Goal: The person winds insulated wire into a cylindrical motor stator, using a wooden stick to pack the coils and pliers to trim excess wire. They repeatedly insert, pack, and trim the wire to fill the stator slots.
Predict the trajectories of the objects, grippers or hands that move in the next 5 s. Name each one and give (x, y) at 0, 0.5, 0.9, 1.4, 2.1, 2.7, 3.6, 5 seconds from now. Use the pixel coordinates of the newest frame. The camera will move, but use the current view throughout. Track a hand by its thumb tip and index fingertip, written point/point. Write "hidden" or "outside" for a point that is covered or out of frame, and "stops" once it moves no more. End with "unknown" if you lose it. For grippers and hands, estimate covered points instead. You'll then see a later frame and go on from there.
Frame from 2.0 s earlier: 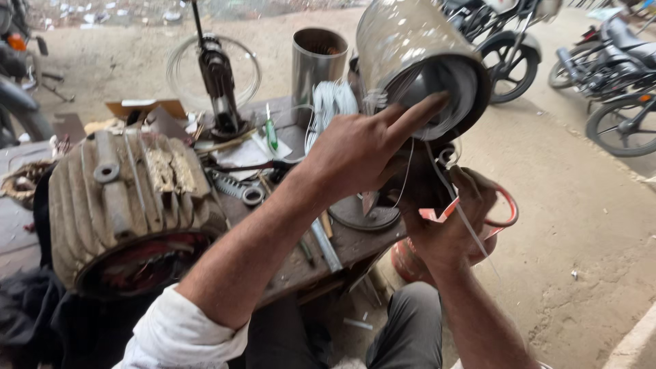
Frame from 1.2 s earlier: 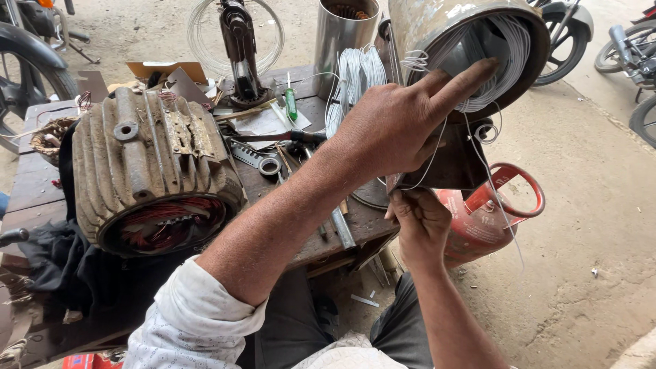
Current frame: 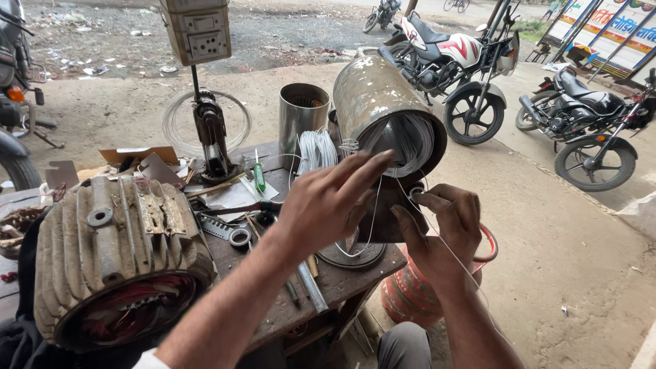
left hand: (379, 194)/(389, 149) (370, 208)/(374, 170) (381, 209)/(393, 188) (391, 221)/(383, 190) (382, 208)/(378, 187) (397, 193)/(393, 177) (401, 188)/(393, 158) (393, 180)/(392, 161)
right hand: (398, 209)/(419, 197) (399, 205)/(411, 195) (401, 197)/(416, 178) (403, 178)/(416, 145) (420, 183)/(411, 161) (435, 185)/(435, 176) (427, 194)/(432, 183) (424, 193)/(432, 185)

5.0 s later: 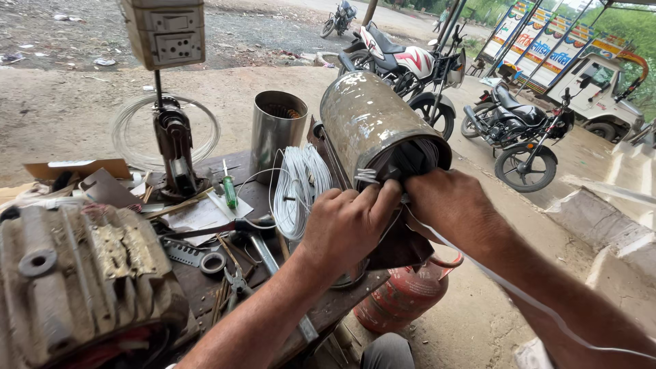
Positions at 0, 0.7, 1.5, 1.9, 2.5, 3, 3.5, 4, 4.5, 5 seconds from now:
cylindrical motor stator with white windings: (383, 131) (384, 133) (383, 133) (385, 135) (382, 132) (381, 132) (377, 134) (375, 138) (364, 135) (367, 119)
dark metal swivel stand: (398, 246) (398, 246) (398, 246) (398, 246) (398, 246) (398, 246) (398, 246) (370, 234) (372, 232) (346, 182)
coil of white insulated wire: (301, 189) (301, 189) (301, 189) (301, 189) (301, 189) (301, 189) (301, 189) (301, 189) (301, 210) (345, 224)
left hand: (392, 203)/(391, 183) (381, 212)/(389, 186) (386, 207)/(388, 190) (386, 214)/(387, 200) (386, 207)/(389, 194) (382, 195)/(384, 183) (374, 193)/(381, 175) (289, 252)/(285, 238) (215, 292)/(211, 273) (248, 263)/(221, 227)
right hand: (414, 211)/(422, 203) (416, 211)/(420, 205) (411, 206)/(421, 186) (410, 214)/(410, 188) (409, 209)/(422, 212) (408, 205)/(419, 202) (413, 220)/(418, 201) (390, 240)/(399, 220) (411, 228)/(418, 215) (438, 261)/(443, 265)

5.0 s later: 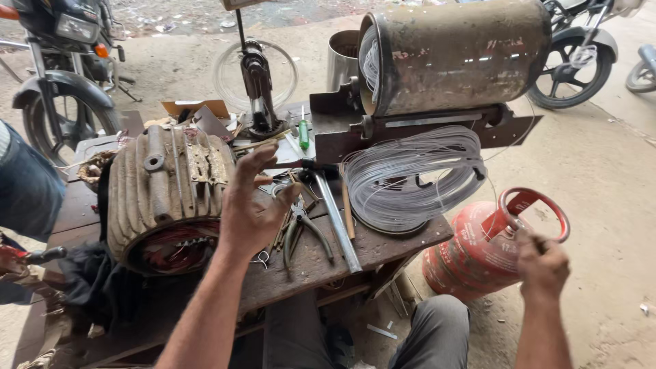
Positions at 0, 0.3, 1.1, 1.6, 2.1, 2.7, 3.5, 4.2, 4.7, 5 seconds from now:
cylindrical motor stator with white windings: (454, 56) (448, 58) (435, 59) (433, 69) stops
dark metal swivel stand: (420, 131) (412, 133) (437, 163) (423, 168) (414, 172) stops
coil of white insulated wire: (413, 176) (415, 176) (488, 145) (483, 154) stops
long wooden stick: (258, 144) (258, 144) (258, 144) (258, 144) (258, 144) (258, 144) (258, 144) (240, 147) (267, 148) (283, 173)
left hand: (297, 188)/(276, 153) (347, 191)/(316, 145) (437, 174)/(430, 168) (425, 140)/(430, 114) (408, 169)/(397, 158) (351, 152)/(343, 134) (334, 217)/(326, 200) (277, 140)/(268, 131) (307, 125)/(316, 125) (328, 182)/(334, 179)
right hand: (520, 229)/(527, 235) (510, 286)/(513, 291) (434, 177)/(448, 160) (400, 191)/(412, 190) (401, 201)/(413, 196) (412, 198)/(426, 199) (420, 204)/(430, 203) (409, 195)/(420, 197) (405, 190)/(416, 193) (400, 189)/(413, 188)

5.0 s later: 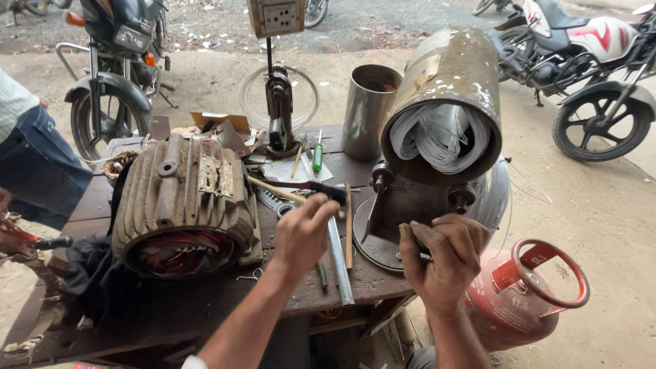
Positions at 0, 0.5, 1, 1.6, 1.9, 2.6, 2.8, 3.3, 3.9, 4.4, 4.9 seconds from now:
long wooden stick: (287, 194) (375, 302) (580, 346) (567, 298) (560, 284) (588, 271) (578, 261) (589, 275) (587, 283) (561, 253) (577, 297)
left hand: (331, 208)/(337, 206) outside (428, 160)/(439, 130) (420, 194)/(421, 161) (415, 192)/(418, 156) (409, 185)/(411, 145) (413, 192)/(414, 139) (414, 203)/(423, 143) (403, 188)/(417, 147) (403, 195)/(417, 142) (405, 197)/(421, 140)
right hand: (400, 226)/(413, 227) (339, 301)/(350, 260) outside (523, 251)/(517, 187) (530, 234)/(517, 171) (557, 242)/(558, 153) (561, 244)/(545, 163) (572, 262)/(557, 184) (592, 345)/(592, 253) (525, 211)/(520, 150) (574, 293)/(545, 219)

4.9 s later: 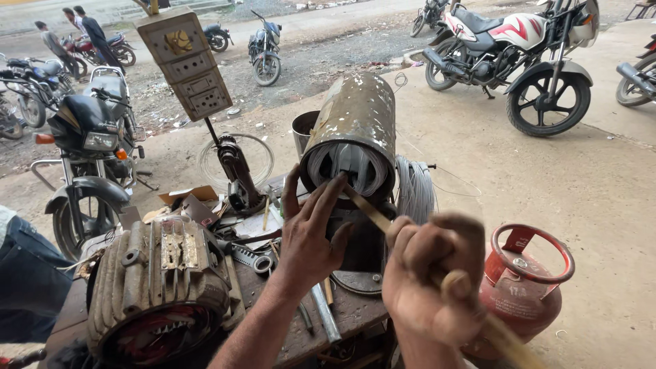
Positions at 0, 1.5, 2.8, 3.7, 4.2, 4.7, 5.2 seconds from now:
long wooden stick: (446, 282) (440, 257) (449, 212) (438, 268) (411, 243) (450, 299) (452, 260)
left hand: (349, 224)/(338, 174) (345, 225)/(329, 170) (348, 221)/(329, 168) (351, 221)/(340, 171) (339, 216)/(330, 177) (349, 176)/(308, 141) (350, 183)/(312, 147)
right hand: (461, 277)/(431, 219) (468, 239)/(423, 179) (407, 166)/(389, 144) (425, 224)/(417, 212) (392, 201)/(387, 177) (438, 267)/(413, 231) (420, 206)/(402, 185)

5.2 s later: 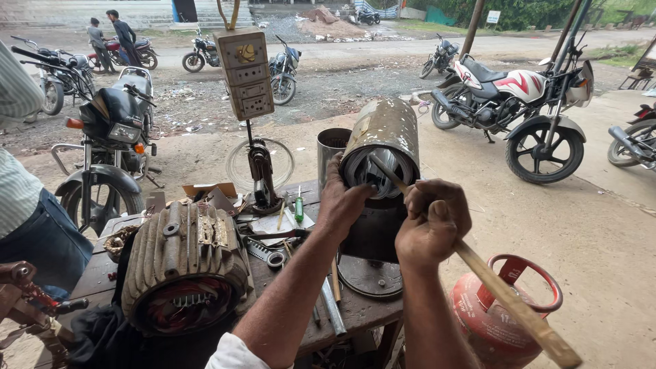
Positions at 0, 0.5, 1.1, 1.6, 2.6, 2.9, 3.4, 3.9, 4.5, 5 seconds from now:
long wooden stick: (463, 251) (466, 256) (440, 241) (440, 247) (454, 219) (458, 234) (477, 241) (475, 239) (482, 222) (481, 228)
left hand: (373, 188)/(341, 155) (365, 179)/(343, 148) (371, 172)/(337, 139) (380, 190)/(375, 183) (372, 202)/(346, 153) (373, 204)/(352, 155) (376, 204)/(359, 158) (379, 204)/(356, 161) (387, 206)/(376, 154) (416, 198)/(371, 139)
right hand: (441, 204)/(426, 188) (458, 220)/(435, 197) (415, 179)/(414, 163) (425, 205)/(424, 178) (401, 164)/(390, 166) (409, 183)/(396, 182) (451, 198)/(430, 186) (422, 183)/(408, 185) (445, 178)/(426, 176) (435, 179)/(418, 187)

